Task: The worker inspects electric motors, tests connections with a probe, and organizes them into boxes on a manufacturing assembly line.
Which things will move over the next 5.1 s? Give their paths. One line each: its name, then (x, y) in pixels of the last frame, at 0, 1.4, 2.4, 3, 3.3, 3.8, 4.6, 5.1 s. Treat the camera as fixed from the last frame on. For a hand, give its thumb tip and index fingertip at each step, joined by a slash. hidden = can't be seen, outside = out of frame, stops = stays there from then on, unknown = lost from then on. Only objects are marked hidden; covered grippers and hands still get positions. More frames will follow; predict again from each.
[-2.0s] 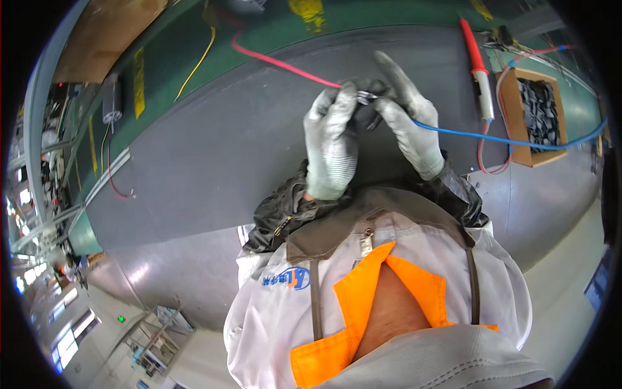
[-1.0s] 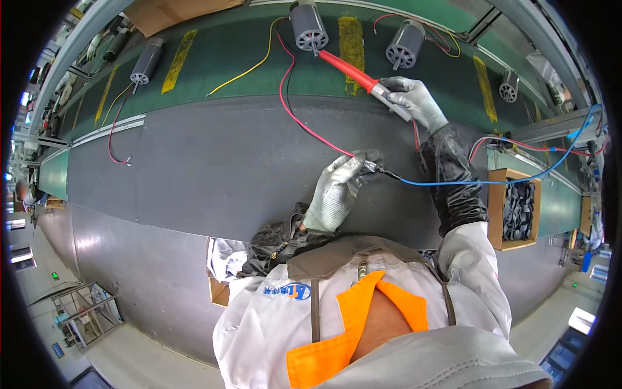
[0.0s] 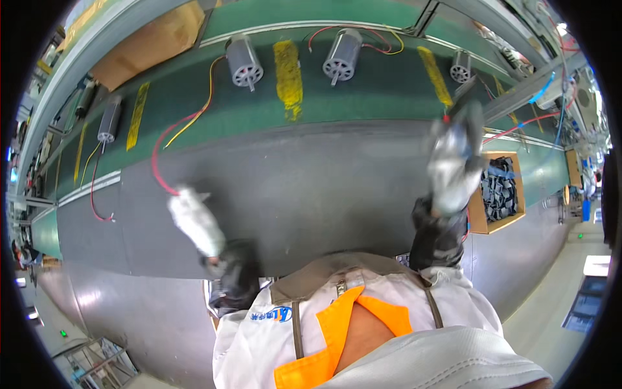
red and white test probe: (451, 112) (457, 157) stops
blue test lead with clip: (498, 172) (466, 153) stops
gray electric motor with wires: (342, 54) (355, 216) (362, 212) (365, 213) (364, 212) (363, 213) (363, 212) (365, 206)
small black plastic cover: hidden hidden (398, 174) (368, 175) (366, 174) (362, 177) (355, 173) (359, 171)
left hand: (191, 190)/(188, 188) (362, 170)/(363, 162) (350, 163)/(357, 159) (360, 169)/(365, 162) (356, 169)/(361, 164) (353, 171)/(356, 164) (351, 174)/(349, 160) (345, 175)/(347, 158)
right hand: (470, 143)/(451, 121) (489, 190)/(494, 187) (395, 182)/(385, 157) (374, 173)/(354, 142) (377, 174)/(366, 156) (372, 178)/(369, 178) (364, 178)/(364, 157) (373, 170)/(369, 159)

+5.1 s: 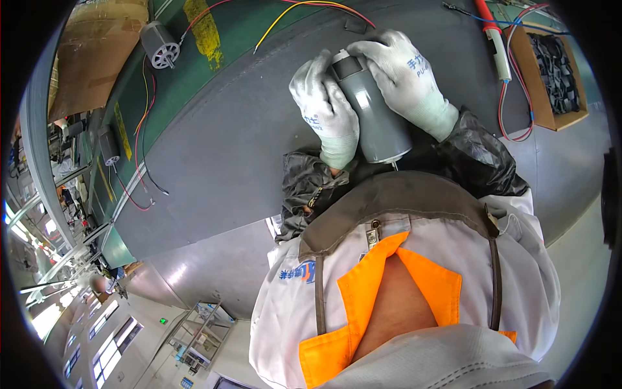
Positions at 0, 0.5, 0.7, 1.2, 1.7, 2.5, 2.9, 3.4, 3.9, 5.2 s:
gray electric motor with wires: (374, 109) (380, 120) (377, 123) (330, 151) (348, 120) (351, 102) (356, 92) (372, 93) (370, 86) (366, 62)
small black plastic cover: (347, 67) (362, 77) (352, 80) hidden hidden hidden hidden hidden hidden hidden
small black plastic cover: (356, 25) (356, 25) (356, 25) (364, 25) (369, 56) (352, 67) (355, 66) (361, 66) (352, 62) hidden
left hand: (331, 77)/(326, 56) (337, 81)/(340, 60) (332, 91)/(316, 68) (276, 117)/(277, 105) (318, 63)/(333, 59) (336, 66)/(337, 56) (345, 66)/(340, 57) (348, 61)/(339, 55) (343, 70)/(335, 59) (368, 115)/(340, 109)
right hand: (366, 61)/(355, 48) (384, 66)/(370, 50) (397, 93)/(392, 66) (375, 33)/(364, 17) (383, 48)/(372, 41) (364, 65)/(354, 45) (366, 70)/(360, 65) (353, 56)/(361, 53) (363, 71)/(358, 49) (387, 111)/(363, 76)

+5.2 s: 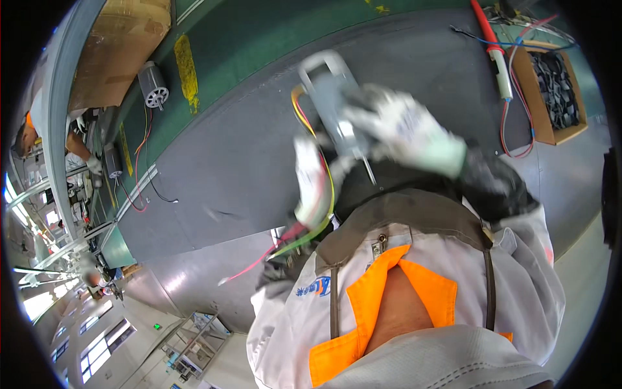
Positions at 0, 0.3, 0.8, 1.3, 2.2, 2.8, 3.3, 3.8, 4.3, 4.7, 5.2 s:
red and white test probe: (495, 50) (495, 50) (495, 50) (495, 50) (495, 50) (495, 50) (495, 50) (495, 50) (453, 27) (340, 30) (484, 35)
blue test lead with clip: (505, 44) (505, 44) (534, 46) (489, 105) (526, 143) (522, 144) (523, 137) (511, 118) (497, 93) (494, 87) (484, 69)
gray electric motor with wires: (335, 105) (237, 24) stops
left hand: (354, 149)/(326, 143) (273, 31)/(264, 33) (288, 199)/(288, 192) (282, 234)/(292, 218) (336, 85)/(361, 74) (364, 76)/(380, 70) (377, 78)/(388, 74) (366, 88)/(383, 80) (360, 94)/(382, 83) (354, 95)/(376, 84) (354, 95)/(371, 85)
right hand: (373, 146)/(347, 111) (329, 38)/(321, 11) (524, 40)/(513, 34) (390, 146)/(372, 141) (424, 128)/(395, 70) (417, 106)/(393, 55) (423, 107)/(399, 56) (408, 112)/(385, 61) (464, 43)/(465, 22) (352, 30)/(339, 19) (491, 52)/(493, 33)

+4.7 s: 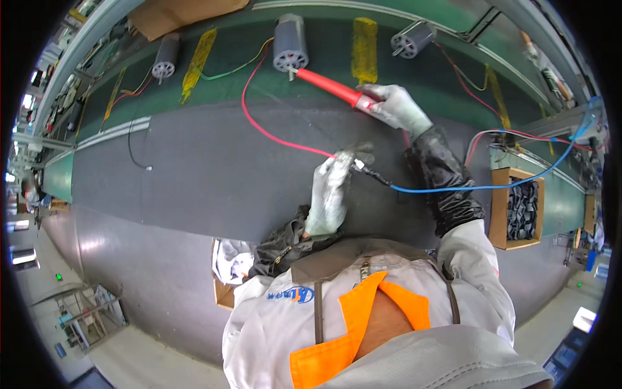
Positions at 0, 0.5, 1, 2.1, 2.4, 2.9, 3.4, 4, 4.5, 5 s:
red and white test probe: (356, 99) (466, 148) (490, 170) stops
blue test lead with clip: (457, 189) (455, 173) (515, 193) (506, 167) stops
gray electric motor with wires: (412, 40) (412, 40) (412, 40) (413, 88) (390, 174) (404, 193) (404, 193) (407, 191) (414, 192) (407, 198)
small black plastic cover: (399, 197) (399, 197) (399, 197) (419, 200) (422, 185) (405, 163) (402, 162) (403, 164) hidden hidden
left hand: (344, 157)/(364, 155) (342, 157)/(358, 154) (214, 167)/(199, 168) (395, 102)/(368, 71) (369, 172)/(345, 140) (387, 151)/(394, 145) (395, 157)/(392, 146) (396, 160)/(398, 151) (395, 163)/(398, 154) (400, 147)/(403, 137)
right hand: (364, 104)/(359, 90) (467, 162)/(476, 148) (472, 156)/(460, 126) (417, 212)/(419, 203) (425, 193)/(421, 183) (411, 161)/(405, 151) (406, 159)/(404, 136) (405, 170)/(397, 158) (400, 163)/(405, 150) (402, 149)/(403, 141)

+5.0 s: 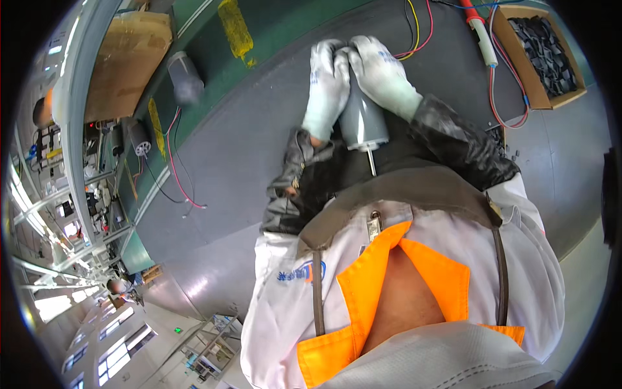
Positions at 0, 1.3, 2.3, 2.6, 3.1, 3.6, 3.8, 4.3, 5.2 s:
gray electric motor with wires: (360, 102) (370, 119) (377, 92) stops
small black plastic cover: hidden hidden hidden hidden (455, 43) (361, 61) (361, 62) (370, 65) (370, 69)
left hand: (342, 55)/(341, 44) (330, 92)/(341, 72) (320, 70)/(328, 68) (320, 69)/(335, 67) (332, 62)/(339, 55) (347, 59)/(351, 50) (351, 60)/(352, 52) (351, 60)/(356, 54) (351, 62)/(351, 56)
right hand: (351, 55)/(352, 47) (383, 82)/(366, 70) (521, 39)/(513, 21) (539, 46)/(537, 37) (461, 46)/(456, 37) (379, 67)/(360, 50) (373, 66)/(365, 54) (375, 59)/(368, 49) (372, 60)/(368, 63)

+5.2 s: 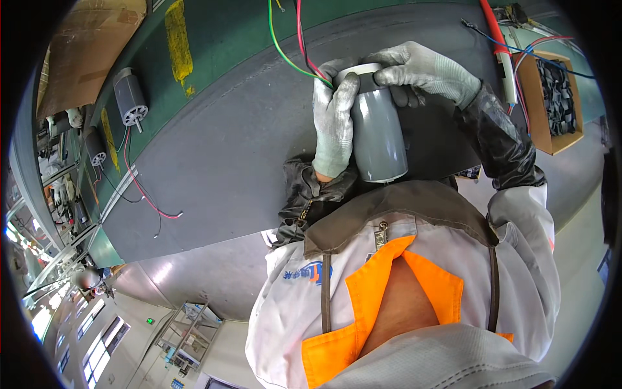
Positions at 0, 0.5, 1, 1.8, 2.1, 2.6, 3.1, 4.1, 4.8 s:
blue test lead with clip: (518, 50) (518, 50) (518, 50) (518, 50) (518, 50) (518, 50) (518, 50) (530, 123) (534, 119)
gray electric motor with wires: (376, 125) (375, 123) (378, 122) (392, 115) (393, 120) (387, 115) outside outside hidden
small black plastic cover: (367, 83) (366, 83) (361, 76) (373, 71) (373, 80) (358, 79) hidden hidden hidden
left hand: (349, 76)/(347, 65) (350, 75)/(341, 63) (348, 76)/(339, 61) (348, 75)/(346, 58) (347, 82)/(351, 62) (387, 166)/(365, 149) (272, 30)/(281, 30) (406, 113)/(404, 105) (412, 60)/(421, 52)
right hand: (375, 76)/(364, 72) (378, 84)/(363, 72) (366, 79)/(361, 55) (398, 66)/(385, 52) (395, 67)/(381, 60) (404, 168)/(384, 118) (437, 64)/(430, 43) (443, 113)/(418, 79) (453, 89)/(438, 49)

